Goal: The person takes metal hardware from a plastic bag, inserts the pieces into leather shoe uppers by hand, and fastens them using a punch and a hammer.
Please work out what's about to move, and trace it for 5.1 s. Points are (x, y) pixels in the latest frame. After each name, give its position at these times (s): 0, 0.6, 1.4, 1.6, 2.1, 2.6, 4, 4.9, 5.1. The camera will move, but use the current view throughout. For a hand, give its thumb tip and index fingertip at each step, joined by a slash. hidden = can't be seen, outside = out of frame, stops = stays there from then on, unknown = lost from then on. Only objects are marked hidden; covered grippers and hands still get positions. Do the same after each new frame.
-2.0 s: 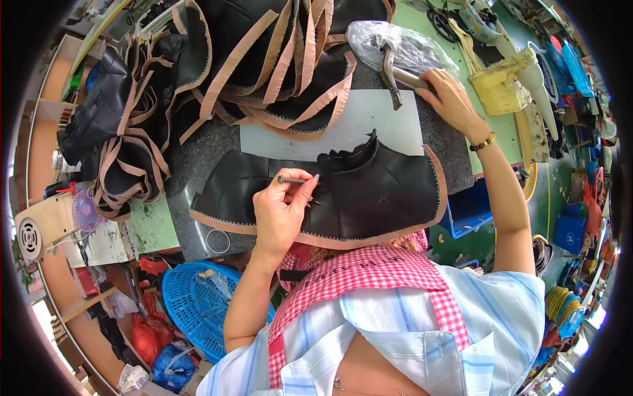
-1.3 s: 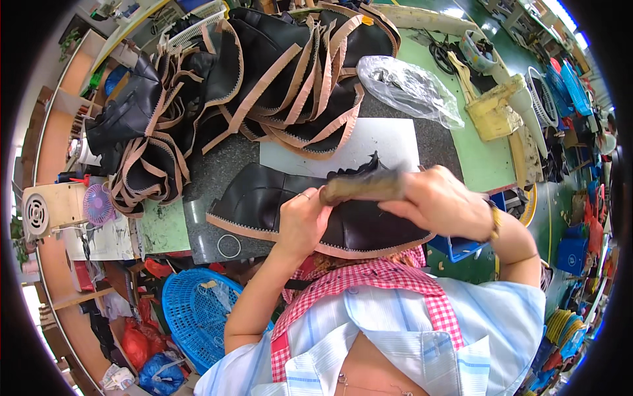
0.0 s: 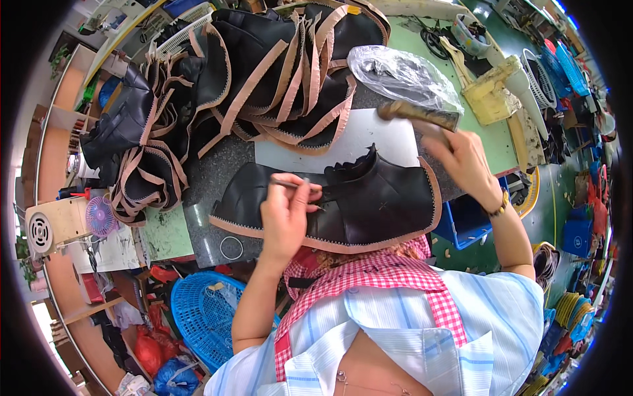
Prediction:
hammer with wooden handle: (423, 121) (416, 104) stops
thin metal punch: (289, 184) (315, 174) (300, 201) (300, 215) (300, 200) (320, 205) (333, 248) (327, 250) hidden
black leather shoe upper with tan trim: (336, 206) (328, 210) (318, 224) (321, 225) (339, 210) (345, 210) (380, 215) (380, 213) (377, 209)
small metal hardware piece: hidden (321, 204) (322, 215) (334, 220) (363, 238) (350, 236) (365, 254) (359, 253) (357, 252)
left hand: (305, 181)/(304, 181) (310, 197)/(309, 172) (306, 227)/(296, 208) (308, 248)/(308, 233) (328, 242)/(325, 228) (335, 242)/(332, 229) (354, 264)/(350, 254) (359, 262)/(336, 264) (362, 261)/(344, 259)
right hand: (425, 146)/(439, 142) (341, 234)/(350, 215) (333, 214)/(331, 210) (344, 214)/(339, 212) (372, 241)/(368, 226) (367, 232)/(361, 226) (372, 253)/(380, 238) (369, 249)/(365, 248) (369, 248)/(367, 243)

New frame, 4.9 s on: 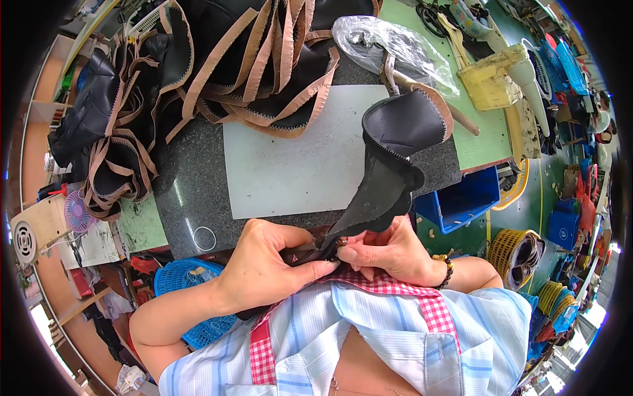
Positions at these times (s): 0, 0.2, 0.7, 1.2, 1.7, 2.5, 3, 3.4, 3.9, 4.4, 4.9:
hammer with wooden handle: (408, 83) (408, 83) (408, 83) (408, 83) (408, 83) (408, 83) (408, 83) (408, 83) (404, 79) (331, 216) (324, 194)
black leather shoe upper with tan trim: (360, 213) (356, 209) (360, 210) (351, 197) (366, 192) (304, 174) stops
small metal hardware piece: (336, 253) (335, 253) (341, 253) (336, 247) (329, 240) hidden hidden hidden hidden hidden hidden
left hand: (336, 266)/(311, 267) (339, 265)/(320, 261) (333, 264)/(328, 251) (338, 262)/(325, 245) (333, 254)/(331, 231) (288, 223)/(300, 201) (287, 229)/(304, 202) (282, 230)/(295, 205) (281, 231)/(296, 201) (285, 229)/(300, 199) (291, 229)/(304, 203)
right hand: (348, 251)/(344, 247) (348, 249)/(346, 241) (349, 249)/(351, 238) (345, 240)/(347, 224) (346, 225)/(354, 199) (319, 196)/(341, 191) (316, 195)/(336, 196) (379, 77)/(383, 81) (413, 76)/(407, 62) (354, 208)/(343, 193) (343, 210)/(342, 195)

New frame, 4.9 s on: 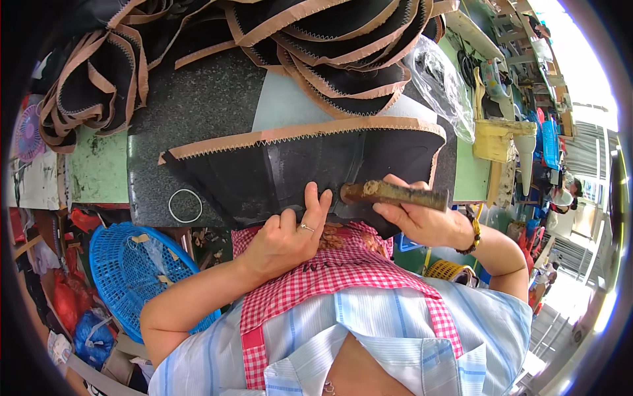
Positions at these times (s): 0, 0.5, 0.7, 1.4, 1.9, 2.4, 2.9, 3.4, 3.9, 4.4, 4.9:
hammer with wooden handle: (396, 194) (383, 186) (369, 205) (380, 198) (360, 184) (330, 142) (372, 201) (457, 156) (450, 161) (428, 115) (476, 81)
black leather shoe upper with tan trim: (312, 166) (312, 166) (312, 166) (312, 166) (312, 166) (312, 166) (305, 156) (118, 150) (145, 153) stops
stack of black leather shoe uppers: (326, 42) (326, 42) (326, 42) (326, 42) (326, 42) (326, 42) (326, 42) (326, 42) (326, 42) (358, 21) (386, 13)
left hand: (298, 218)/(324, 192) (297, 213)/(321, 188) (301, 216)/(322, 191) (295, 217)/(307, 196) (289, 219)/(310, 195) (297, 219)/(310, 195) (294, 219)/(310, 200) (81, 148)/(75, 146) outside (282, 35)/(295, 4) (402, 41)/(413, 24)
right hand: (378, 211)/(374, 196) (372, 205)/(367, 190) (364, 210)/(366, 200) (370, 211)/(379, 194) (363, 200)/(359, 186) (346, 163)/(353, 169) (356, 207)/(357, 184) (413, 151)/(419, 134) (415, 162)/(422, 152) (385, 67)/(384, 60) (458, 62)/(468, 54)

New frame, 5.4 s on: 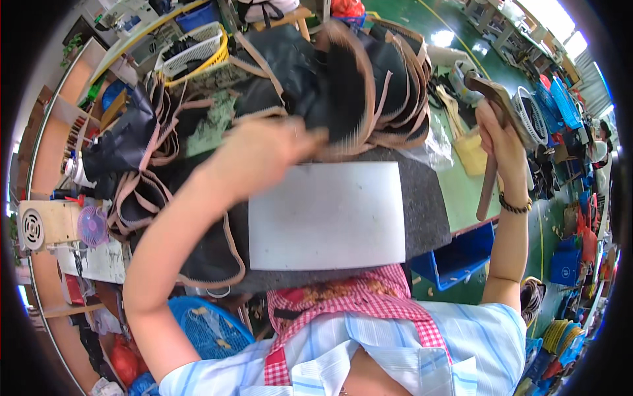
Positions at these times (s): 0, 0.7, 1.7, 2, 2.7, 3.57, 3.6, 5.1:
hammer with wooden handle: (497, 127) (359, 215) (354, 218) (336, 190) (376, 192) (372, 212) stops
thin metal punch: hidden (275, 217) (297, 209) hidden hidden (308, 209) stops
black leather shoe upper with tan trim: (312, 94) (331, 237) stops
left hand: (300, 152)/(324, 137) (276, 195)/(299, 207) (315, 210)/(313, 210) (320, 214)/(317, 213) (319, 213)/(316, 213) (327, 211)/(324, 211) stops
right hand: (479, 108)/(478, 116) (350, 232)/(345, 223) (363, 234)/(359, 221) (372, 201)/(362, 181) (366, 214)/(356, 193) (372, 234)/(369, 225) stops

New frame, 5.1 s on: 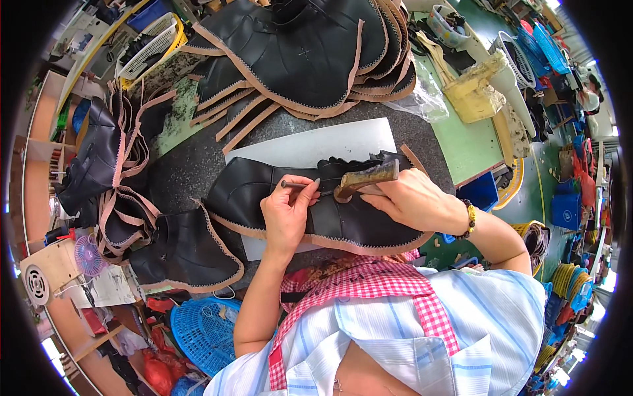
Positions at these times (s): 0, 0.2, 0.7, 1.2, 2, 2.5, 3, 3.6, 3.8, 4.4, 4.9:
hammer with wooden handle: (368, 181) (375, 170) (449, 161) (435, 147) stops
thin metal punch: (295, 185) (300, 187) (287, 166) (322, 132) (374, 86) (324, 140) (328, 163) (294, 183) (281, 190) (284, 228) (303, 282)
clear plastic bag of hardware: (421, 97) (421, 97) (421, 97) (417, 83) (428, 76) stops
small metal hardware piece: hidden hidden hidden hidden (417, 78) (364, 137) (363, 155) (364, 199) (330, 196) (338, 225) (348, 241)
left hand: (314, 183)/(312, 184) (318, 185)/(314, 185) (306, 166)/(306, 160) (392, 98)/(394, 87) (402, 95)/(399, 87) (364, 146)/(363, 150) (371, 177)/(363, 159) (361, 206)/(363, 177) (312, 190)/(322, 182) (327, 219)/(324, 214) (328, 238)/(334, 244)
right hand: (369, 200)/(365, 188) (374, 191)/(369, 177) (433, 163)/(441, 153) (420, 103)/(416, 93) (423, 82)/(422, 81) (370, 135)/(369, 123) (370, 159)/(369, 144) (375, 195)/(362, 188) (349, 194)/(337, 181) (359, 251)/(360, 237) (363, 250)/(364, 230)

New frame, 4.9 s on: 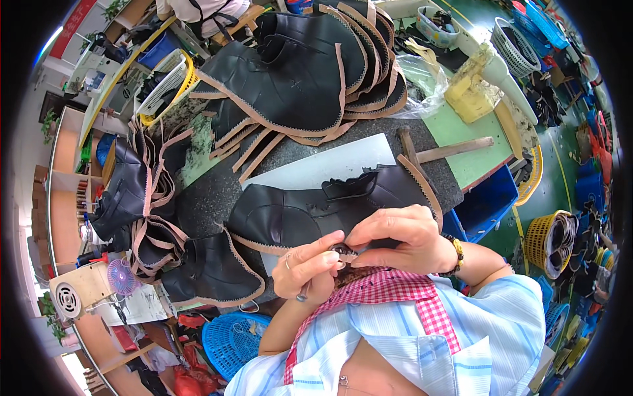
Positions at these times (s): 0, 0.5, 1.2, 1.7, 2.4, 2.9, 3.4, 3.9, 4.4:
thin metal punch: (305, 290) (305, 279) (306, 266) (311, 258) (318, 248) (326, 254) (326, 247) (331, 254) (333, 262)
black leather shoe upper with tan trim: (331, 211) (331, 211) (331, 211) (332, 229) (358, 245) (360, 247) (364, 245) (367, 244) (367, 240)
small metal hardware piece: (343, 253) (341, 258) (343, 244) (335, 222) (349, 271) (350, 279) (357, 270) (358, 275) (366, 272)
left hand: (327, 252)/(331, 256) (340, 260)/(339, 260) (335, 245)/(330, 240) (306, 222)/(296, 201) (330, 270)/(327, 262) (340, 283)/(332, 272) (352, 275)/(347, 264) (355, 280)/(346, 271) (358, 278)/(350, 277)
right hand: (357, 261)/(355, 242) (350, 257)/(347, 245) (357, 252)/(353, 241) (346, 230)/(341, 217) (360, 268)/(357, 267) (359, 282)/(355, 278) (367, 274)/(363, 261) (366, 276)/(370, 260) (371, 272)/(373, 263)

